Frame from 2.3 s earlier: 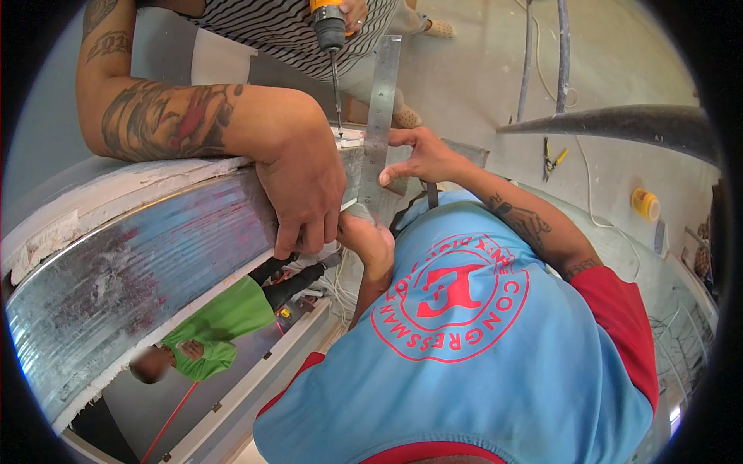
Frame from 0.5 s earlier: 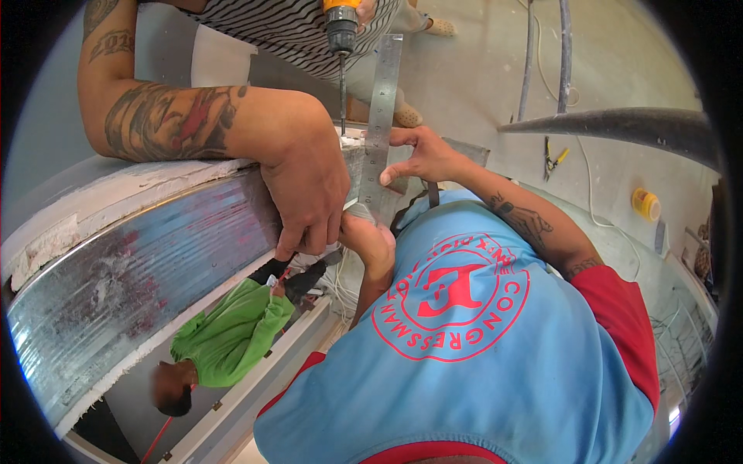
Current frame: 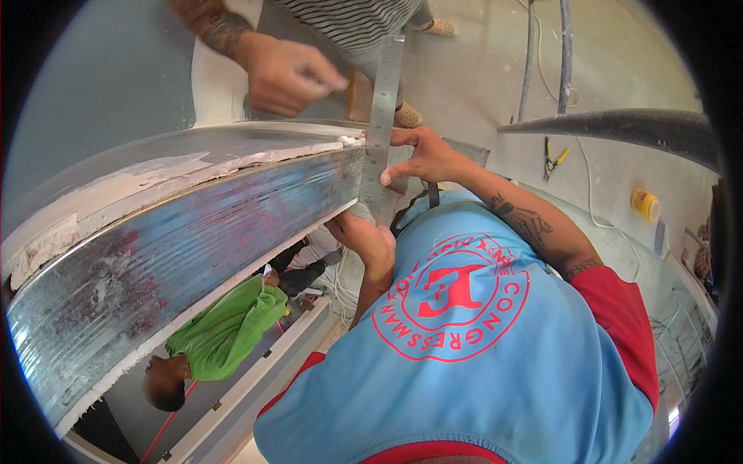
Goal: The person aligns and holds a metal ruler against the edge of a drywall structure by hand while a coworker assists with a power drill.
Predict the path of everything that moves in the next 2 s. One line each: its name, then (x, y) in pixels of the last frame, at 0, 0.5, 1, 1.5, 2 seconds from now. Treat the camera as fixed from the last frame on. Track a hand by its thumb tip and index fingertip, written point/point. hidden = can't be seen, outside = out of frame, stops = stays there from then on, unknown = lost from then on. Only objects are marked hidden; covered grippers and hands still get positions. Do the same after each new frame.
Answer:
steel ruler: (381, 123) (383, 126) (385, 123) (391, 118) (341, 163)
left hand: (331, 198)/(323, 189) (332, 199)/(325, 188) (336, 196)/(324, 188) (345, 189)/(325, 186) (306, 191)/(313, 177)
right hand: (384, 183)/(370, 147) (389, 166)/(392, 115) (375, 148)/(349, 134) (387, 143)/(350, 131) (385, 125)/(398, 84)

